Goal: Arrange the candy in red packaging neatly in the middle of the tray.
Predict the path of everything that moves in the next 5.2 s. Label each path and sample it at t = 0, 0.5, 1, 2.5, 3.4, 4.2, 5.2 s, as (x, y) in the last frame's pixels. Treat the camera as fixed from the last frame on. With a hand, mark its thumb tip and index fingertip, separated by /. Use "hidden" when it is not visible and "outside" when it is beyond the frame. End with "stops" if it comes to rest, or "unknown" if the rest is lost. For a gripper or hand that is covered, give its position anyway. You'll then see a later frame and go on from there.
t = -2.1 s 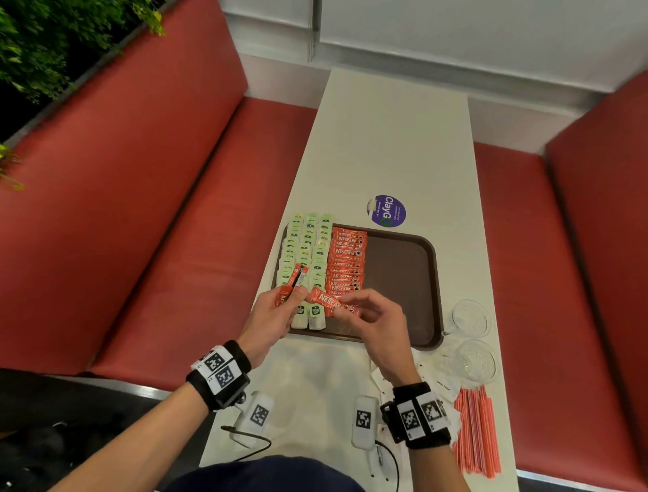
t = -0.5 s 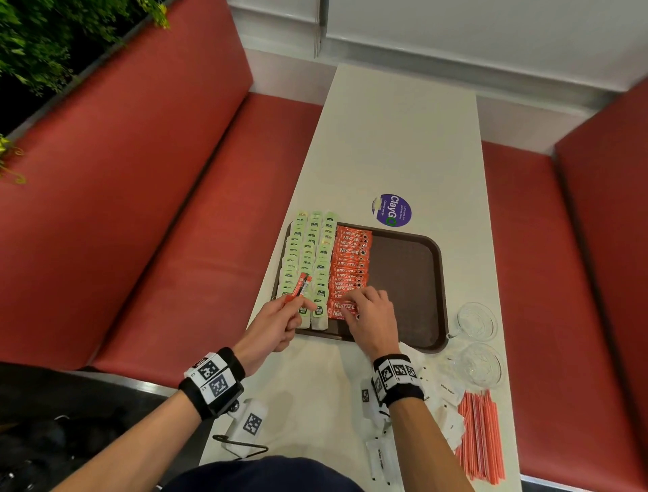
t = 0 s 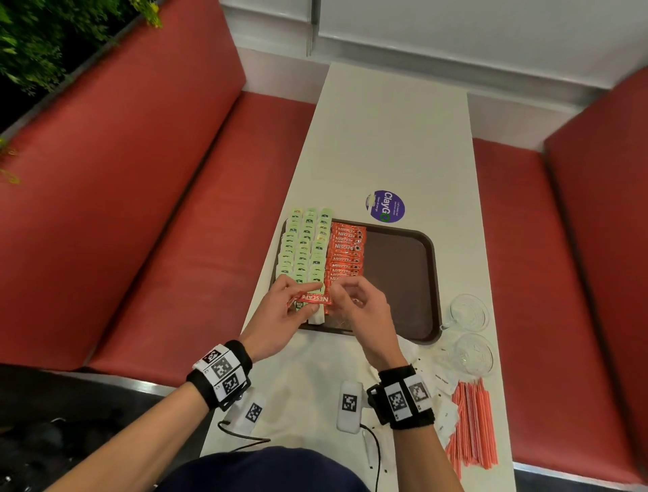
red Nescafe stick packet: (316, 298) (332, 300) (322, 293) (318, 308) (340, 316) (342, 323) (344, 326)
left hand: (315, 304)/(320, 281) (335, 304)/(335, 299) (333, 296)/(328, 292) (312, 311)/(312, 306) (318, 312)/(319, 306) (316, 309)/(322, 297) (359, 310)/(358, 279)
right hand: (335, 289)/(337, 286) (344, 290)/(359, 285) (351, 309)/(357, 303) (337, 307)/(327, 310) (355, 321)/(357, 319) (361, 322)/(365, 321) (374, 317)/(378, 317)

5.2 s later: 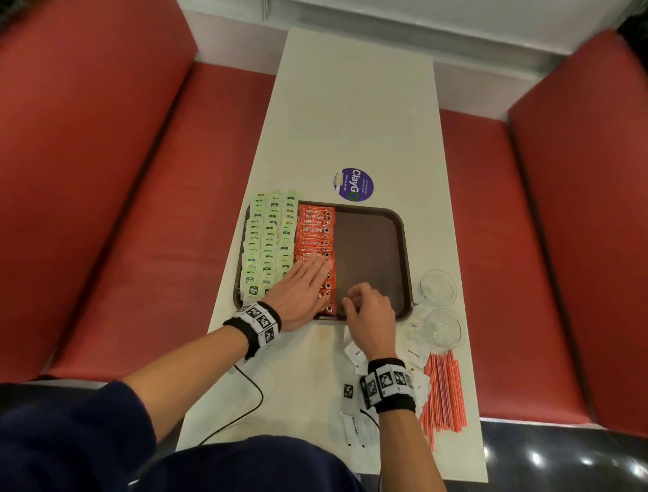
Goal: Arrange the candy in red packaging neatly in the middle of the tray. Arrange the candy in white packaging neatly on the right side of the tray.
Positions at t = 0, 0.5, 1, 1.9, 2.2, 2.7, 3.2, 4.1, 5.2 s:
bunch of white sugar packets: hidden (372, 423) (372, 413) (384, 343) (371, 334) (361, 308) (349, 274) (300, 262) (329, 237)
white sugar packet: hidden hidden hidden hidden (386, 314) (395, 276) (372, 250) (347, 210) (349, 207)
left hand: (329, 294)/(328, 262) (339, 362)/(341, 358) (366, 425)/(363, 393) (394, 323)/(386, 323) (383, 320)/(381, 305) (376, 278)/(375, 274) (362, 252)/(356, 249) (289, 242)/(296, 243) (336, 246)/(320, 221)
right hand: (345, 300)/(349, 299) (394, 375)/(408, 363) (370, 422)/(376, 391) (377, 350)/(387, 335) (394, 327)/(390, 318) (405, 271)/(397, 266) (383, 258)/(384, 253) (353, 214)/(360, 210) (349, 251)/(351, 245)

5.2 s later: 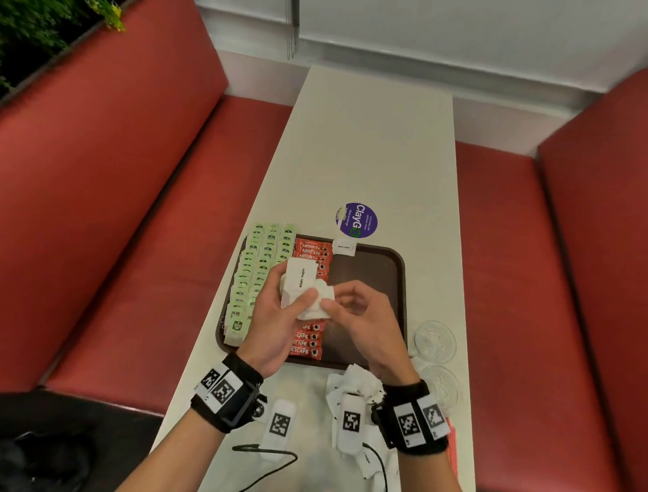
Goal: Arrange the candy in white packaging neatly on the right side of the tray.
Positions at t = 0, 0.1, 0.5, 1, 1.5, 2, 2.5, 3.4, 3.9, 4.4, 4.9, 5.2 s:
bunch of white sugar packets: (302, 285) (305, 291) (309, 301) (288, 293) (313, 300) (295, 299) (290, 290) (296, 296) (305, 293) (296, 301) (285, 305) (289, 302)
white sugar packet: (321, 299) (325, 312) (319, 324) (325, 315) (341, 278) (370, 244) stops
white sugar packet: hidden hidden hidden hidden hidden hidden hidden (319, 295) (330, 276) (354, 253) (343, 249) (343, 250)
left hand: (313, 293)/(301, 264) (315, 300)/(312, 274) (307, 310)/(325, 283) (317, 281)/(299, 290) (333, 283)/(332, 278) (301, 276)/(306, 285) (292, 278)/(296, 274) (304, 287)/(307, 276) (321, 284)/(320, 275) (309, 291)/(308, 290) (294, 293)/(295, 292) (293, 292)/(297, 287)
right hand: (325, 301)/(329, 293) (337, 296)/(337, 298) (322, 307)/(326, 303) (340, 306)/(343, 305) (353, 286)/(357, 278) (376, 251)/(383, 250) (374, 255)/(385, 253) (333, 290)/(341, 292) (337, 282)/(345, 273) (360, 260)/(364, 259) (351, 256)/(361, 253) (350, 256)/(359, 253)

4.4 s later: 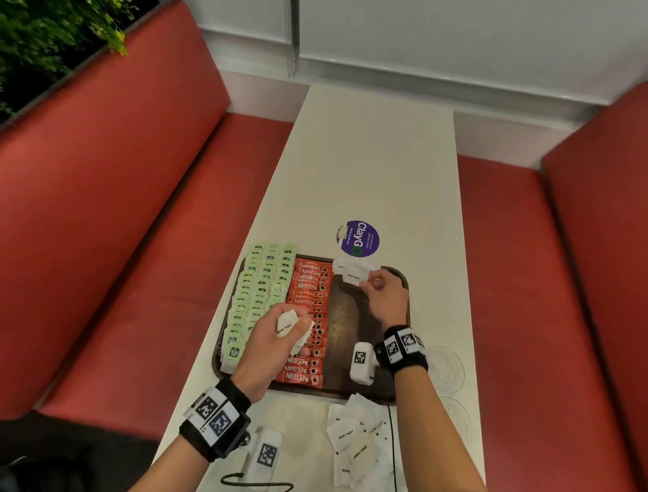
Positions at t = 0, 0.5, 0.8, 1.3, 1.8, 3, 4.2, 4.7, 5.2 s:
white sugar packet: (355, 275) (344, 270) (344, 270) (340, 267) (344, 271) stops
white sugar packet: hidden hidden hidden hidden (318, 315) (370, 271) stops
left hand: (307, 319)/(306, 317) (292, 321)/(293, 319) (291, 319)/(295, 313) (291, 322)/(302, 307) (324, 327)/(313, 309) (296, 332)/(305, 313) (318, 330)/(316, 297) (316, 322)/(313, 309) (320, 311)/(317, 312)
right hand: (361, 282)/(366, 281) (353, 276)/(363, 273) (351, 276)/(361, 273) (338, 265)/(340, 274) (331, 315)/(333, 317) (379, 275)/(384, 274) (332, 300)/(333, 305) (342, 315)/(347, 304) (345, 318)/(355, 306)

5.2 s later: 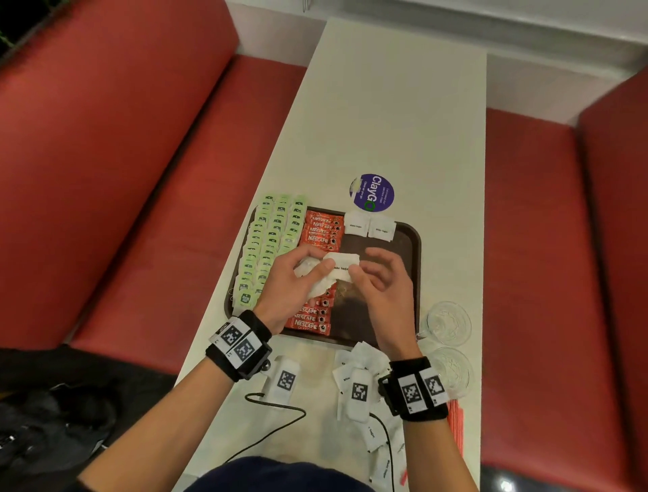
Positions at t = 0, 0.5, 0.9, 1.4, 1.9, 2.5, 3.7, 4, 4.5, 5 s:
bunch of white sugar packets: (315, 276) (308, 275) (296, 271) (301, 270) (304, 266) (314, 279) (305, 263) (307, 262) (306, 269) (300, 270)
white sugar packet: (341, 267) (351, 250) (357, 233) (356, 231) (355, 228) (355, 228) (355, 228) (355, 228) (355, 228) hidden
white sugar packet: hidden hidden hidden hidden (319, 267) (348, 263) (381, 233) stops
white sugar packet: hidden hidden hidden hidden hidden hidden (324, 260) (330, 256) (361, 247) (354, 237)
left hand: (331, 259)/(328, 261) (316, 257)/(320, 256) (296, 278)/(304, 248) (303, 280)/(302, 244) (316, 273)/(306, 239) (329, 270)/(326, 267) (321, 270)/(314, 252) (326, 264)/(317, 249) (307, 278)/(308, 262) (298, 280)/(298, 260)
right hand: (355, 267)/(366, 256) (361, 258)/(367, 251) (365, 236)/(374, 233) (365, 234)/(374, 231) (355, 224)/(351, 240) (356, 273)/(359, 265) (387, 235)/(397, 232) (347, 246)/(342, 254) (364, 256)/(370, 250) (358, 243)/(371, 242)

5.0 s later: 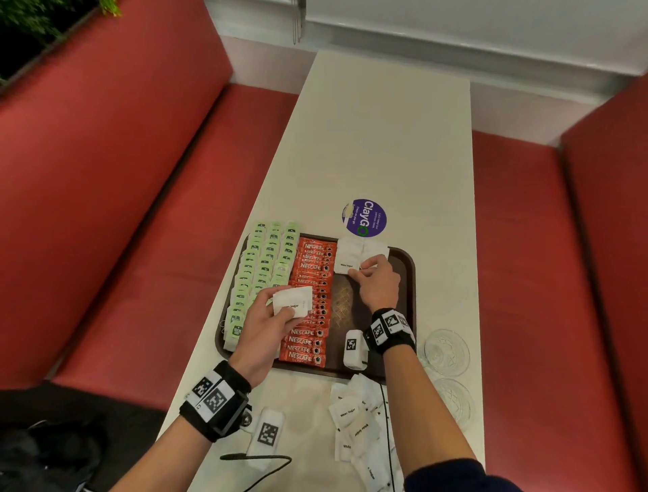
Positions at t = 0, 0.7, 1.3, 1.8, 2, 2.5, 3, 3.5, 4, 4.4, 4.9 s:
bunch of white sugar packets: (293, 301) (298, 299) (309, 298) (309, 298) (311, 297) (318, 293) (343, 277) (347, 273) (350, 270) (353, 271) (356, 272)
white sugar packet: hidden (313, 300) (369, 279) (374, 265) (374, 265) (375, 265) (377, 260) (377, 260) hidden hidden hidden
white sugar packet: hidden hidden hidden hidden hidden hidden (360, 281) (372, 277) stops
left hand: (291, 312)/(291, 291) (310, 309)/(300, 286) (309, 307)/(309, 291) (309, 306)/(305, 292) (310, 306)/(306, 290) (320, 300)/(312, 283) (354, 283)/(339, 271) (341, 267)/(343, 264) (344, 255)/(345, 256) (346, 262)/(348, 250) (344, 271)/(357, 261)
right hand: (352, 269)/(364, 269) (342, 267)/(342, 279) (373, 285)/(376, 281) (378, 271)/(389, 268) (377, 271)/(388, 268) (380, 264)/(394, 261) (354, 279)/(352, 274) (379, 277)/(377, 268) (387, 270)/(382, 266) (386, 270)/(390, 261) (371, 273)/(382, 264)

